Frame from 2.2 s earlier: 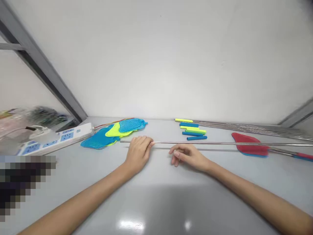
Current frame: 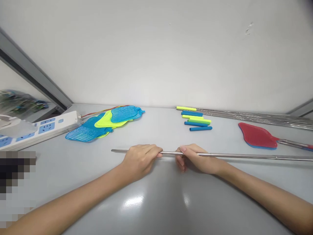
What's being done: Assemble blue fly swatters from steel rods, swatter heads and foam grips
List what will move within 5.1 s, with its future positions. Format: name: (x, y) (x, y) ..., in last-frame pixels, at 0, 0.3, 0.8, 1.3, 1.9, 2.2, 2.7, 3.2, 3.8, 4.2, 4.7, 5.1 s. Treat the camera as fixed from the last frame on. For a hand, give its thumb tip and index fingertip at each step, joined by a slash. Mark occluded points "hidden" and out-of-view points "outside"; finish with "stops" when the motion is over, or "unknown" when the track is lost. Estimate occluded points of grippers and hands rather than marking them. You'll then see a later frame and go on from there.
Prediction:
steel rod: (215, 155) (216, 157) (216, 158) (214, 154) (216, 152) (217, 143) (219, 142) (217, 145) (217, 147) stops
left hand: (159, 154)/(160, 155) (160, 156)/(162, 155) (161, 157)/(164, 154) (163, 155)/(160, 156) (160, 154)/(159, 156) (163, 153)/(165, 149) (157, 145)/(157, 146) (156, 148)/(155, 151) (155, 150)/(156, 152) stops
right hand: (181, 148)/(183, 168) (180, 149)/(184, 169) (178, 152)/(180, 171) (178, 148)/(182, 168) (178, 149)/(182, 166) (189, 136)/(194, 157) (193, 132)/(201, 150) (187, 136)/(195, 154) (185, 140)/(194, 157) (185, 140)/(191, 160) (184, 141)/(190, 160) (184, 141)/(187, 162)

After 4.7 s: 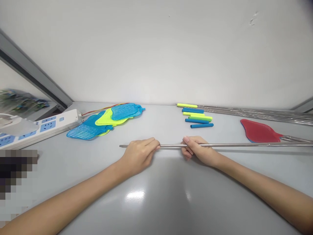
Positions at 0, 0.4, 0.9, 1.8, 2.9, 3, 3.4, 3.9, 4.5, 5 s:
steel rod: (218, 145) (219, 145) (220, 144) (223, 140) (230, 138) (230, 139) (231, 141) stops
left hand: (156, 148)/(157, 150) (157, 148)/(157, 151) (160, 151)/(160, 150) (159, 144)/(157, 143) (156, 141)/(149, 149) (156, 141)/(149, 149) (157, 142)/(150, 150) stops
right hand: (184, 138)/(190, 157) (184, 138)/(188, 159) (183, 138)/(188, 160) (189, 131)/(194, 149) (193, 130)/(199, 149) (193, 131)/(199, 149) (190, 133)/(195, 152) (191, 133)/(195, 152) (189, 133)/(193, 153) (188, 134)/(192, 153)

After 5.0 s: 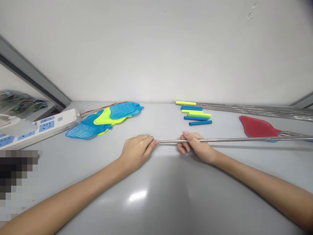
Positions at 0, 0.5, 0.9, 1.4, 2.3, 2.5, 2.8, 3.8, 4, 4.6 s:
steel rod: (229, 140) (228, 139) (228, 142) (229, 143) (229, 141) (229, 140) (229, 139) (231, 130) stops
left hand: (157, 141)/(150, 148) (158, 141)/(152, 149) (161, 144)/(148, 151) (160, 143)/(144, 151) (160, 143)/(147, 152) (160, 142)/(147, 152) stops
right hand: (186, 132)/(190, 151) (185, 132)/(189, 150) (181, 135)/(184, 154) (181, 135)/(184, 154) (181, 135)/(183, 153) (180, 135)/(183, 154) (181, 135)/(183, 153) (200, 120)/(206, 137) (199, 120)/(204, 136) (197, 121)/(203, 136)

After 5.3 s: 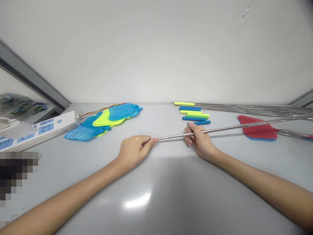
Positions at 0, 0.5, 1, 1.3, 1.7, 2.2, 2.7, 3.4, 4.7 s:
steel rod: (230, 128) (230, 127) (228, 132) (230, 132) (229, 133) (227, 133) (227, 132) (227, 133) (229, 135)
left hand: (156, 140)/(145, 151) (155, 140)/(148, 151) (156, 138)/(146, 144) (154, 139)/(140, 147) (153, 139)/(144, 147) (156, 138)/(147, 147) (153, 135)/(144, 144) (152, 135)/(143, 144) (152, 135)/(148, 142)
right hand: (190, 123)/(194, 138) (189, 123)/(194, 138) (190, 123)/(194, 137) (189, 123)/(194, 138) (188, 125)/(187, 145) (187, 127)/(187, 144) (188, 126)/(190, 142) (188, 126)/(188, 143) (186, 127)/(186, 144)

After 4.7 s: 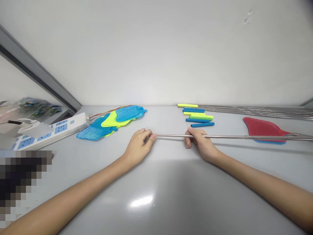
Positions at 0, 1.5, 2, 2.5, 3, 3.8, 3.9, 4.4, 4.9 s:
steel rod: (232, 137) (230, 135) (228, 135) (227, 135) (226, 137) (226, 135) (224, 136) (225, 141) (226, 138)
left hand: (156, 135)/(152, 142) (158, 138)/(149, 147) (158, 137)/(150, 146) (152, 134)/(147, 143) (152, 136)/(146, 146) (150, 131)/(153, 138) (146, 128)/(150, 135) (146, 127)/(147, 139) (148, 130)/(145, 140)
right hand: (189, 128)/(189, 145) (190, 128)/(189, 145) (192, 127)/(193, 143) (191, 127)/(190, 144) (189, 129)/(188, 147) (191, 127)/(192, 145) (192, 126)/(194, 143) (192, 127)/(194, 145) (193, 127)/(197, 146)

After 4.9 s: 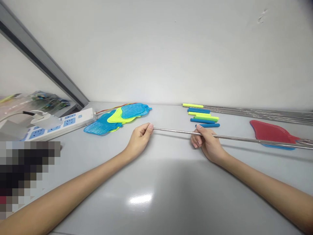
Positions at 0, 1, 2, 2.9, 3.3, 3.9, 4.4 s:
left hand: (154, 126)/(149, 136) (156, 128)/(154, 138) (152, 125)/(153, 131) (157, 132)/(152, 142) (159, 133)/(154, 143) (159, 132)/(158, 141) (158, 130)/(157, 138)
right hand: (199, 126)/(202, 145) (198, 127)/(200, 144) (205, 121)/(211, 137) (204, 123)/(209, 141) (203, 123)/(207, 142) (201, 124)/(205, 142) (200, 124)/(203, 142)

